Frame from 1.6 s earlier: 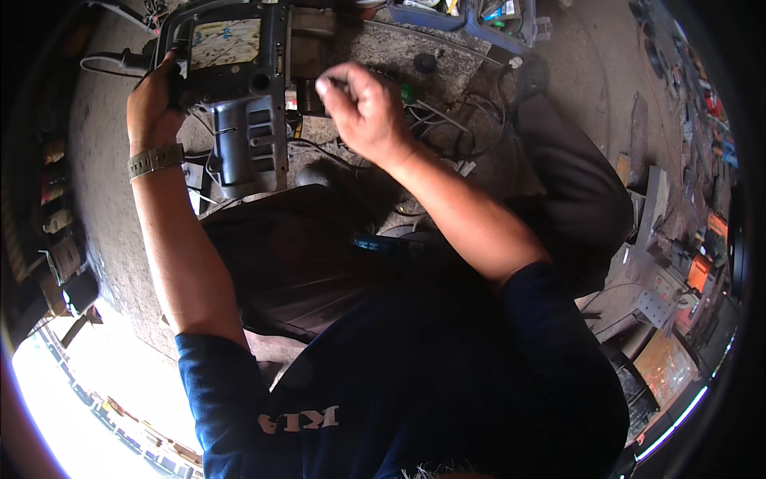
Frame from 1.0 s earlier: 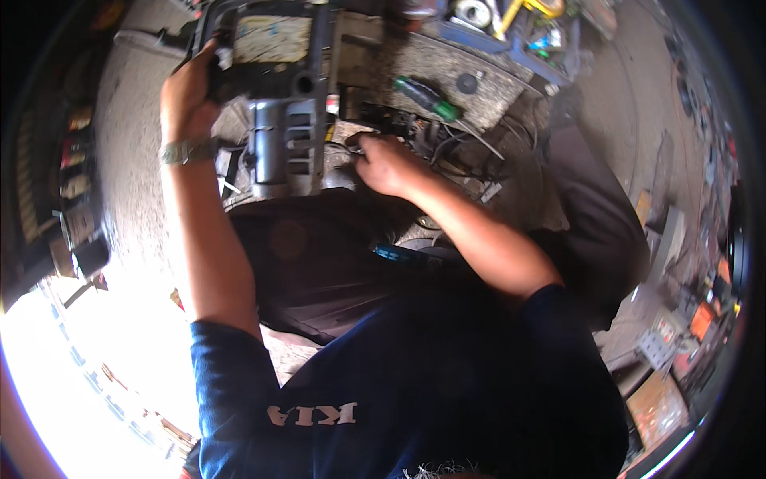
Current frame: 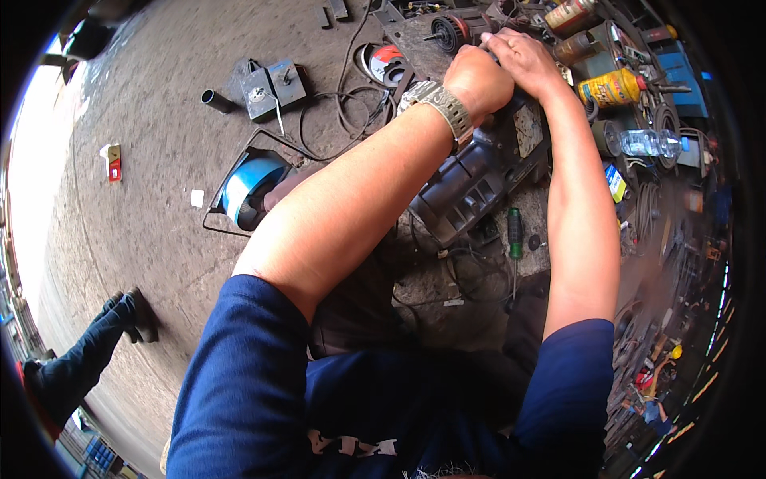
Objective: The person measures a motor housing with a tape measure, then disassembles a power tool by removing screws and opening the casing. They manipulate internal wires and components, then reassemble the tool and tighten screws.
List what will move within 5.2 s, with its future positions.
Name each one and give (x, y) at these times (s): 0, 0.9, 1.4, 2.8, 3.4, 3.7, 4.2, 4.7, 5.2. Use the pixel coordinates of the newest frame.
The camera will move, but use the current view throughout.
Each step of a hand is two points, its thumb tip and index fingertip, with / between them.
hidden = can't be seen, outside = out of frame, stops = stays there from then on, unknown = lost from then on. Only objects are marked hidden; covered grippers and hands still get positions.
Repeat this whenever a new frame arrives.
magnetic drill with grey housing: (493, 146) (496, 157) (496, 162) (544, 213) (549, 218) (550, 217) (549, 209) (538, 208) (542, 207)
three-spoke metal feed handle with shaft: hidden (427, 131) (421, 118) (449, 157) (447, 140) (442, 130) (415, 114) (336, 109) (316, 93)
left hand: (501, 77)/(479, 71) (436, 133)/(441, 143) (433, 114)/(430, 132) (482, 124)/(459, 144) (466, 94)/(450, 118) (453, 84)/(439, 109) (399, 72)/(404, 91) (308, 90)/(320, 103) (283, 86)/(296, 90)
right hand: (487, 37)/(486, 38) (494, 54)/(496, 57) (517, 59)/(517, 63) (612, 158)/(602, 166) (620, 172)/(609, 181) (614, 168)/(605, 179) (608, 163)/(602, 176) stops

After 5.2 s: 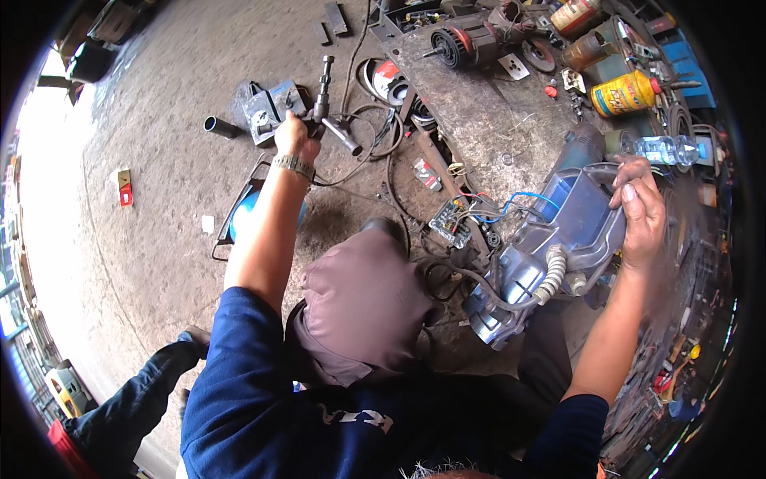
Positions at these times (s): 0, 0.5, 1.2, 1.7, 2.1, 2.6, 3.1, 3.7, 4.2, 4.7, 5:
magnetic drill with grey housing: (553, 242) (560, 249) (554, 246) (561, 262) (558, 251) (541, 225) (511, 203) (525, 218) (501, 202) (529, 210) (519, 201)
three-spoke metal feed handle with shaft: (320, 117) (327, 106) (335, 113) hidden hidden hidden hidden hidden hidden hidden hidden
left hand: (286, 111)/(300, 114) (300, 114)/(311, 106) (363, 153)/(368, 158) (573, 255)/(567, 189) (596, 231)/(598, 167) (577, 157)/(563, 154) (541, 137)/(530, 136) (529, 143)/(521, 139) (523, 146)/(512, 139) (522, 177)/(515, 143) (505, 157)/(493, 141)
right hand: (623, 191)/(618, 204) (640, 218)/(632, 233) (630, 206)/(620, 214) (615, 177)/(605, 190) (623, 147)/(607, 154) (587, 209)/(583, 208) (569, 170)/(573, 183) (579, 176)/(589, 180) (558, 147)/(563, 147) (604, 160)/(623, 156) (596, 160)/(614, 157)

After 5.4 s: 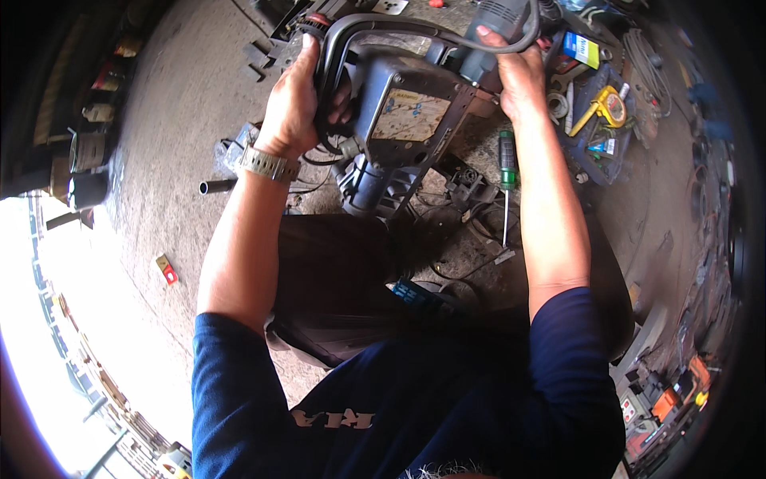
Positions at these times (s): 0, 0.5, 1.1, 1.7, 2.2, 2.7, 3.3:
magnetic drill with grey housing: (409, 117) (409, 108) (401, 122) (405, 132) (399, 138) (407, 137) (385, 133)
left hand: (307, 40)/(344, 67) (315, 30)/(350, 42) (332, 77)/(323, 83) (323, 85)/(316, 106) (347, 72)/(341, 97) (362, 71)/(349, 85) (336, 70)/(340, 89)
right hand: (483, 32)/(488, 23) (481, 25)/(482, 25) (490, 25)/(487, 18) (466, 16)/(493, 13) (449, 36)/(484, 45) (461, 47)/(509, 49) (484, 107)/(493, 87)

